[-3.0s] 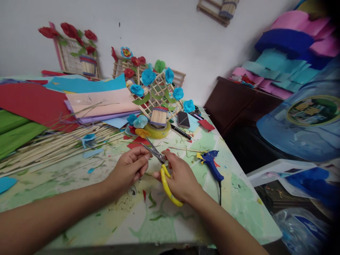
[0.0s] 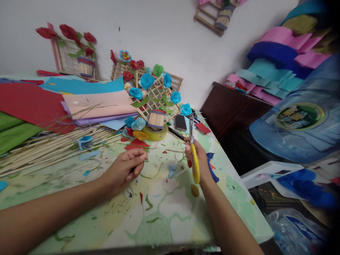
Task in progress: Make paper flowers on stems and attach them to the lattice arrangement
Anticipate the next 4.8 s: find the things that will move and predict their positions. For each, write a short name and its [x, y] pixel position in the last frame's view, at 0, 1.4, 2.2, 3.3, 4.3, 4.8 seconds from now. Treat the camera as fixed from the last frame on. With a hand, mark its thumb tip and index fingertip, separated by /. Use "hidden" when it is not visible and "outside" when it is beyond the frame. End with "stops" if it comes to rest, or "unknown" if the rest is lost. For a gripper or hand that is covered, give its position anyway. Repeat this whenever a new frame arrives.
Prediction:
scissors with yellow and red handles: [193, 147] [176, 155] [163, 166] [163, 167] [163, 168] [179, 153]
right hand: [184, 146]/[182, 141] [168, 160]/[172, 148] [159, 169]/[162, 153] [158, 171]/[159, 157] [158, 171]/[160, 159] [173, 157]/[176, 143]

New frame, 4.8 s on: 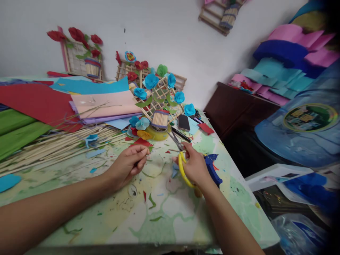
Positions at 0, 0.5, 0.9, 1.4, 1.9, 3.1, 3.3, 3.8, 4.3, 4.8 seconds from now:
scissors with yellow and red handles: [182, 153] [182, 145] stops
curved thin green stem: [155, 176] [157, 173] [161, 168] [158, 175] [162, 170] [162, 170] [162, 167] [159, 170] [161, 171] [159, 173]
left hand: [149, 150]/[148, 155] [152, 157]/[154, 158] [158, 166]/[158, 169] [153, 158]/[152, 162] [160, 169]/[157, 174] [158, 170]/[156, 173] [159, 167]/[157, 170] [158, 169]/[156, 171] [157, 170]/[155, 173] [154, 166]/[153, 167]
right hand: [176, 157]/[180, 143] [166, 148]/[164, 147] [170, 149]/[169, 157] [191, 142]/[190, 150] [174, 150]/[172, 155] [178, 149]/[176, 157] [170, 154]/[168, 158] [160, 162]/[160, 167] [164, 164]/[166, 166] [204, 143]/[207, 151]

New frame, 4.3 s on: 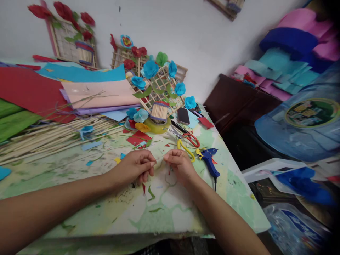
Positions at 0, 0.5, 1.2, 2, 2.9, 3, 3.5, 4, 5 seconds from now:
right hand: [164, 157]/[166, 159] [206, 137]/[208, 144] [186, 139]/[184, 145] [172, 146]/[171, 150] [168, 152]/[163, 152] [168, 153]/[163, 152] [169, 152]/[167, 156] [172, 155]/[170, 158] [172, 149]/[172, 156]

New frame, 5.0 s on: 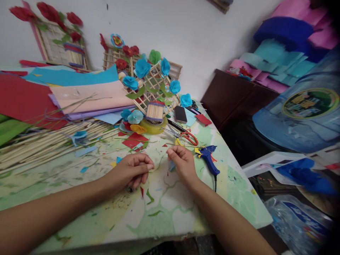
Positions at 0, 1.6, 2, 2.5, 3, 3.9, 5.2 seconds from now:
curved thin green stem: [160, 164] [148, 170] stops
right hand: [168, 150]/[169, 157] [173, 150]/[173, 156] [168, 144]/[171, 147] [31, 236]/[35, 241] [155, 134]/[156, 141] [165, 134]/[165, 140] [196, 151]/[191, 153]

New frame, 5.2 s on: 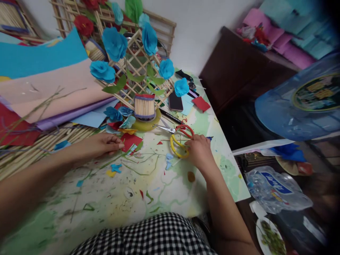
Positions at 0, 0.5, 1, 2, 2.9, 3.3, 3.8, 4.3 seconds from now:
scissors with yellow and red handles: [175, 133] [175, 133] [175, 133] [175, 133] [174, 132] [174, 133] [166, 142] [155, 138]
blue hot glue gun: [209, 140] [209, 140] [209, 140] [209, 140] [209, 140] [209, 140] [209, 140] [202, 145]
right hand: [192, 147]/[186, 148] [192, 142]/[188, 144] [210, 123]/[204, 124] [182, 132]/[181, 131] [179, 138]/[179, 132] [179, 142]/[179, 130] [178, 152]/[173, 138] [199, 149]/[205, 145]

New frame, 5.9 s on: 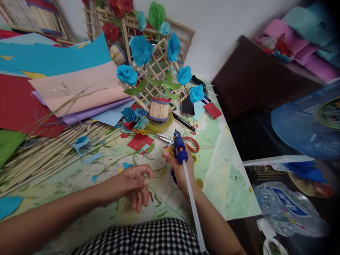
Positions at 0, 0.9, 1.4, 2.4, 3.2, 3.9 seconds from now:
blue hot glue gun: [185, 147] [167, 158] [183, 157] [198, 148] [184, 153] [184, 153]
yellow paper scrap: hidden [162, 166] [139, 136] [110, 113] stops
short thin green stem: [156, 174] [146, 171] [139, 170] [144, 172] [147, 157] [148, 156]
left hand: [153, 180]/[148, 180] [159, 170]/[159, 163] [135, 142]/[132, 142] [147, 152]/[146, 151] [149, 152]/[147, 154] [150, 152]/[148, 153]

